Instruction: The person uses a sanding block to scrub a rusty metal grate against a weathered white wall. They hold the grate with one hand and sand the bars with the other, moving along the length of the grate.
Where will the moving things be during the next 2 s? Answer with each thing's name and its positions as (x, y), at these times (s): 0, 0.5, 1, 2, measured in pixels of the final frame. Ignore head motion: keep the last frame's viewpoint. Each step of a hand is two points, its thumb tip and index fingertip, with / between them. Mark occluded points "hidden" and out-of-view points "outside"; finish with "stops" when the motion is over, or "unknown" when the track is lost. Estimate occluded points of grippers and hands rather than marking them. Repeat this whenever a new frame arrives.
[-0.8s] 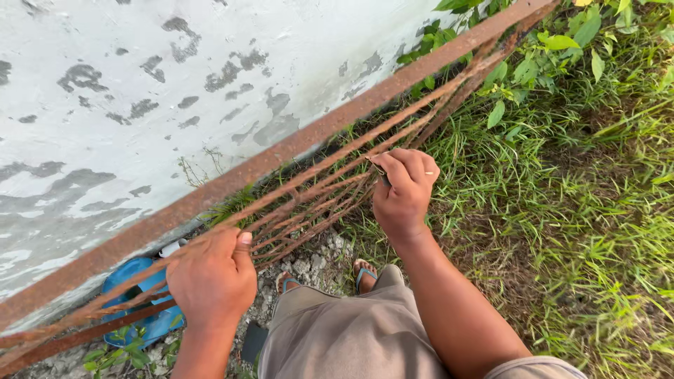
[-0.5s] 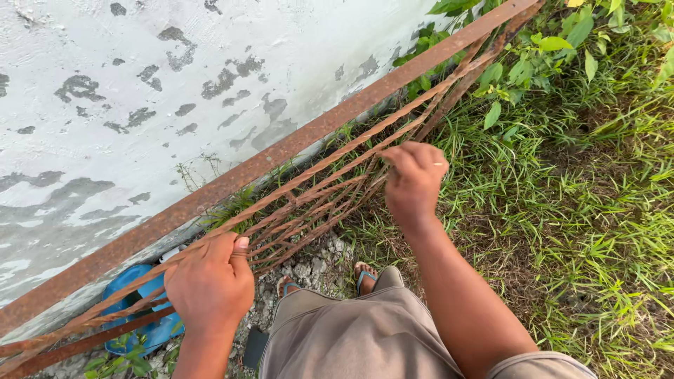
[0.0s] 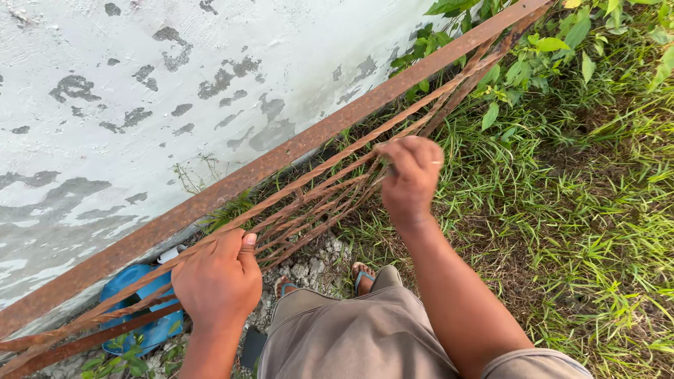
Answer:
rusty metal grate: (302, 196) (306, 195) (298, 194) (307, 180)
small dark sanding block: (390, 165) (368, 188) (384, 172) (387, 156)
left hand: (248, 236)/(243, 243) (249, 234)/(243, 244) (242, 236)/(235, 243) (307, 191)/(303, 181)
right hand: (385, 162)/(369, 153) (382, 178)/(369, 169) (385, 164)/(376, 152) (395, 155)/(379, 141)

